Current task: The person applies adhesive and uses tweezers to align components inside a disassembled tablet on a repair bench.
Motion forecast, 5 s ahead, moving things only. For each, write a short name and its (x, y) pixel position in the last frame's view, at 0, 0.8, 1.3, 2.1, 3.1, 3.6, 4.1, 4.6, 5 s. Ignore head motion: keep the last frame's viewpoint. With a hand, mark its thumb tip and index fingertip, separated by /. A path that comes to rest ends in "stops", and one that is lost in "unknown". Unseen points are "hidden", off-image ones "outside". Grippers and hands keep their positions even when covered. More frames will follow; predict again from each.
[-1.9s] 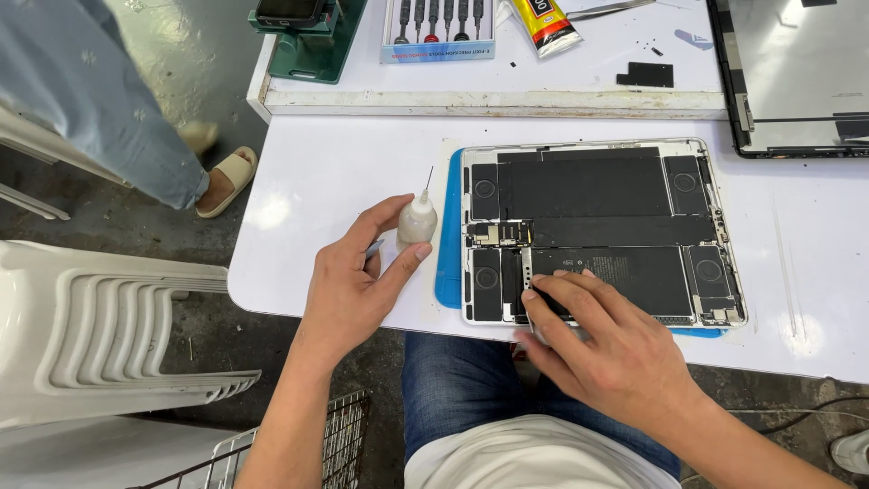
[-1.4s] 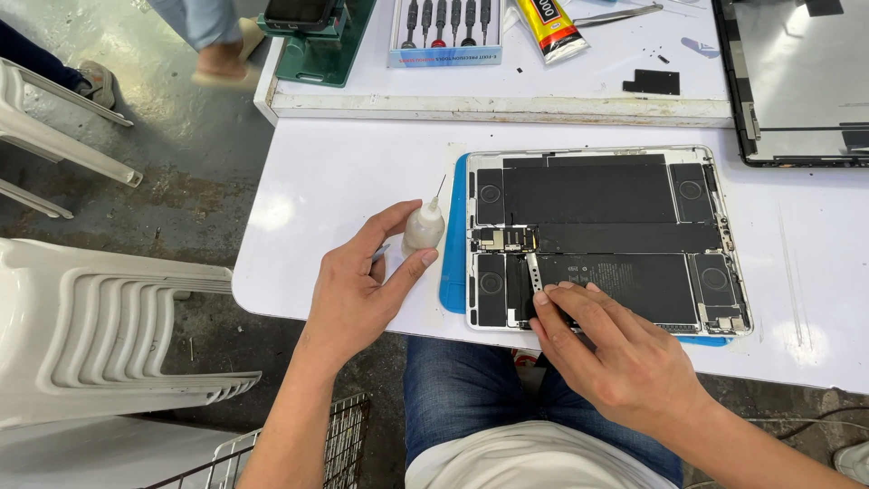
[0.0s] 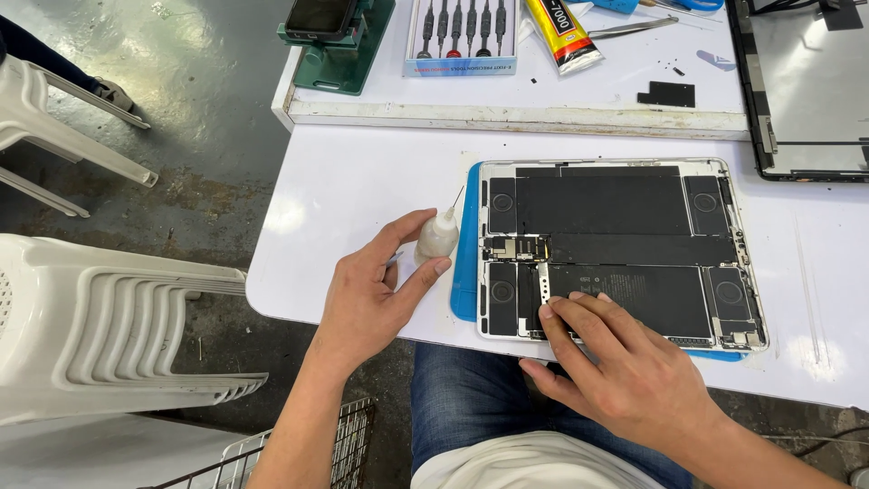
needle-tip squeeze bottle: (439, 235) (439, 239) (439, 240) (434, 134) (426, 162) stops
perforated metal pry tool: (545, 287) (546, 289) (548, 289) (533, 328) (533, 328) (533, 328) (533, 328) (533, 328) (527, 324)
blue plastic opening pick: hidden hidden hidden hidden hidden (486, 293) (507, 299) stops
left hand: (442, 265)/(437, 218) (444, 266)/(439, 220) (444, 266)/(439, 219) (446, 157)/(422, 126) (437, 296)/(453, 275) (455, 309)/(468, 296) (475, 320)/(494, 315) (487, 317)/(505, 307) (487, 321)/(505, 311)
right hand: (523, 364)/(546, 314) (541, 339)/(549, 313) (550, 334)/(553, 312) (585, 351)/(580, 317) (531, 293)/(508, 269) (548, 312)/(523, 293) (554, 320)/(529, 293) (551, 344)/(527, 303) (530, 368)/(540, 342)

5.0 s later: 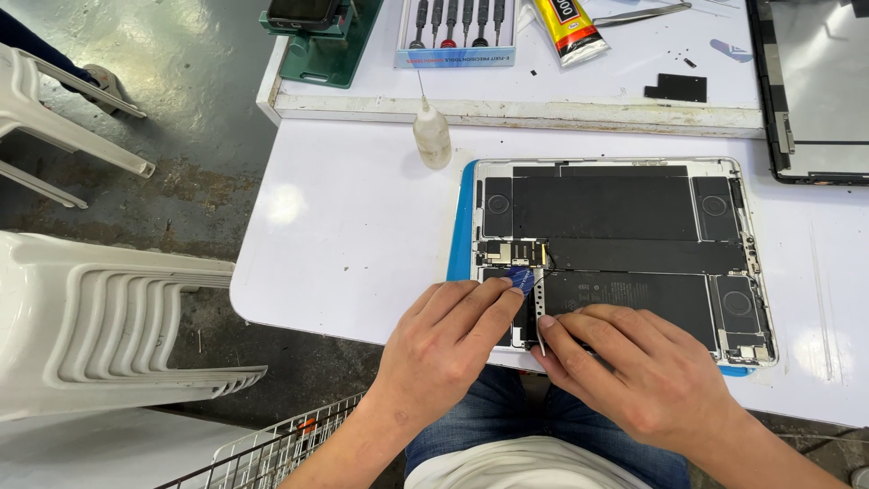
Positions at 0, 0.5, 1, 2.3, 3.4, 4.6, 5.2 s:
perforated metal pry tool: (540, 307) (551, 304) (559, 306) (566, 309) stops
left hand: (496, 305)/(514, 294) (494, 303)/(514, 296) (496, 301)/(517, 297) (515, 298)/(523, 294) (520, 308)/(528, 299) (521, 310)/(527, 298) (526, 301)/(531, 299)
right hand: (540, 353)/(550, 327) (552, 359)/(559, 330) (559, 358)/(564, 332) (563, 361)/(566, 335) (564, 368)/(569, 338) (564, 357)/(570, 332) (564, 359)/(571, 333)

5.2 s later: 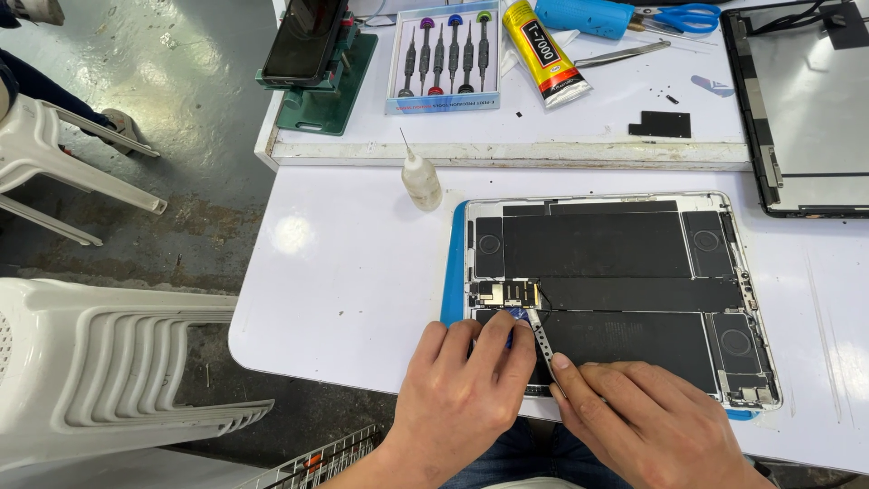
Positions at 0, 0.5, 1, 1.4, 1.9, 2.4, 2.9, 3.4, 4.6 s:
perforated metal pry tool: (542, 341) (544, 340) (545, 340) (546, 339) (547, 341) (550, 339) (551, 337) (553, 338) (808, 294)
left hand: (511, 330)/(516, 328) (515, 329)/(515, 329) (509, 338)/(513, 335) (517, 333)/(517, 332) (517, 326)/(518, 327) (519, 327)/(513, 336) (514, 329)/(514, 336) (523, 327)/(519, 323) (529, 339)/(510, 324)
right hand: (553, 388)/(559, 362) (556, 389)/(559, 363) (556, 386)/(560, 362) (558, 386)/(562, 360) (558, 385)/(560, 361) (560, 383)/(565, 358) (563, 378)/(567, 354) (565, 380)/(566, 352) (831, 337)/(836, 308)

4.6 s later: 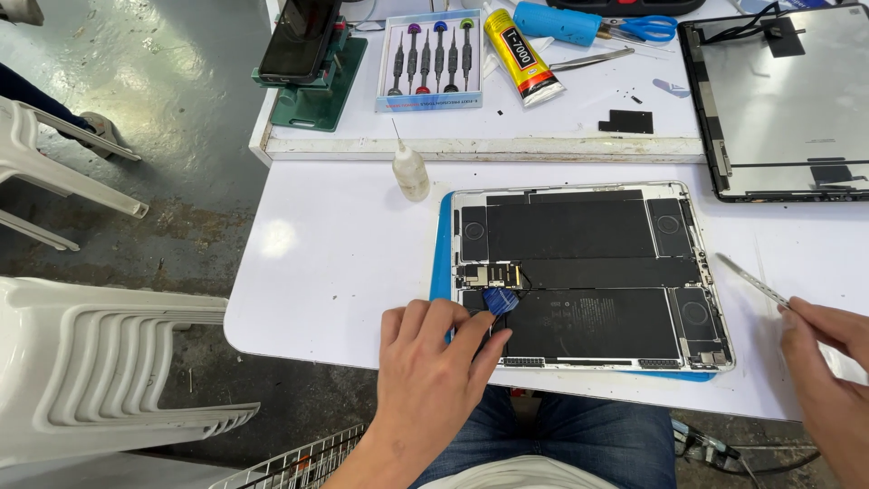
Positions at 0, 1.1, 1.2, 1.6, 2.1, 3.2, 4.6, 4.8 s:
perforated metal pry tool: (760, 287) (719, 288) stops
blue plastic opening pick: (500, 300) (492, 300) (491, 299) (490, 309) (492, 317) (493, 323) (497, 317) (496, 314)
left hand: (508, 333)/(491, 320) (483, 327)/(494, 313) (468, 323)/(494, 310) (494, 333)/(485, 304) (475, 336)/(479, 310) stops
right hand: (783, 326)/(787, 300) (542, 305)/(510, 299) (541, 302)/(508, 296) (510, 334)/(493, 300) (520, 331)/(507, 304) (512, 345)/(517, 324) (548, 322)/(523, 316) (542, 320)/(519, 313)

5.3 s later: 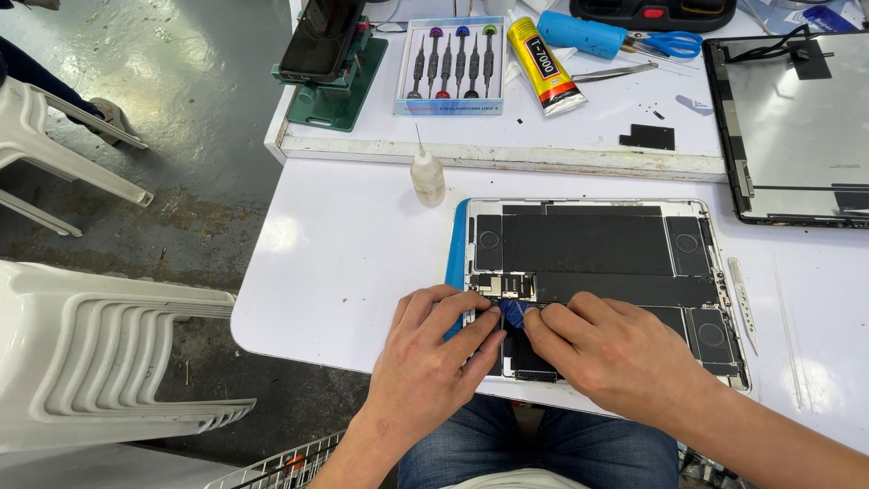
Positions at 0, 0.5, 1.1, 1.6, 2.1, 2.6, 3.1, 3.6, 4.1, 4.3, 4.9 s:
needle-tip squeeze bottle: (428, 178) (428, 178) (428, 178) (428, 178) (428, 178) (428, 178) (428, 178) (458, 68) outside outside outside
perforated metal pry tool: (741, 302) (741, 302) (741, 302) (741, 302) (741, 292) (756, 277) stops
opened tablet body: (599, 289) (599, 289) (599, 289) (599, 289) (599, 289) (599, 289) (608, 266) (606, 260) (552, 255) (561, 248) (475, 222)
left hand: (500, 333)/(496, 315) (505, 334)/(502, 314) (505, 330)/(499, 298) (519, 373)/(479, 298) (513, 375)/(471, 301) (514, 379)/(473, 308) (467, 322)/(441, 262) (488, 80)/(467, 65) outside outside (552, 253)/(541, 184)
right hand: (547, 324)/(534, 315) (546, 336)/(536, 313) (740, 385)/(746, 342) (758, 314)/(773, 281) (782, 296)/(773, 280) (736, 405)/(744, 345) (778, 340)/(745, 310) (767, 325)/(746, 287) (706, 314)/(678, 281) (704, 309)/(680, 277) (582, 275)/(562, 248)

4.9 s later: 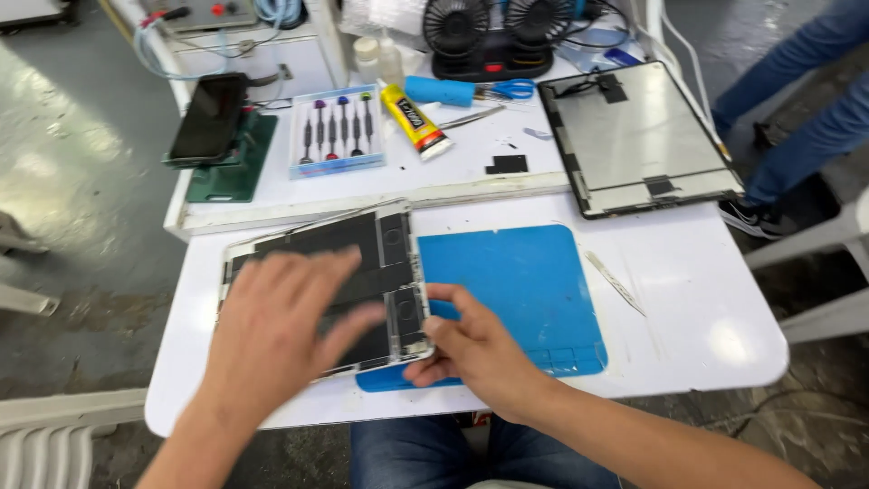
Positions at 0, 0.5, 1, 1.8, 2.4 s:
perforated metal pry tool: (615, 283) (615, 283) (615, 283) (616, 256) (616, 235)
opened tablet body: (326, 288) (286, 317) stops
tablet display panel: (637, 139) (637, 139) (623, 135) (548, 331) (546, 411)
left hand: (378, 309)/(355, 250) (390, 380)/(370, 330) (376, 373)/(352, 323) (483, 417)/(449, 350) (467, 478)/(441, 415)
right hand: (426, 319)/(416, 294) (548, 298)/(540, 245) (706, 181)/(694, 179) (689, 408)/(678, 376) (620, 242)/(617, 244)

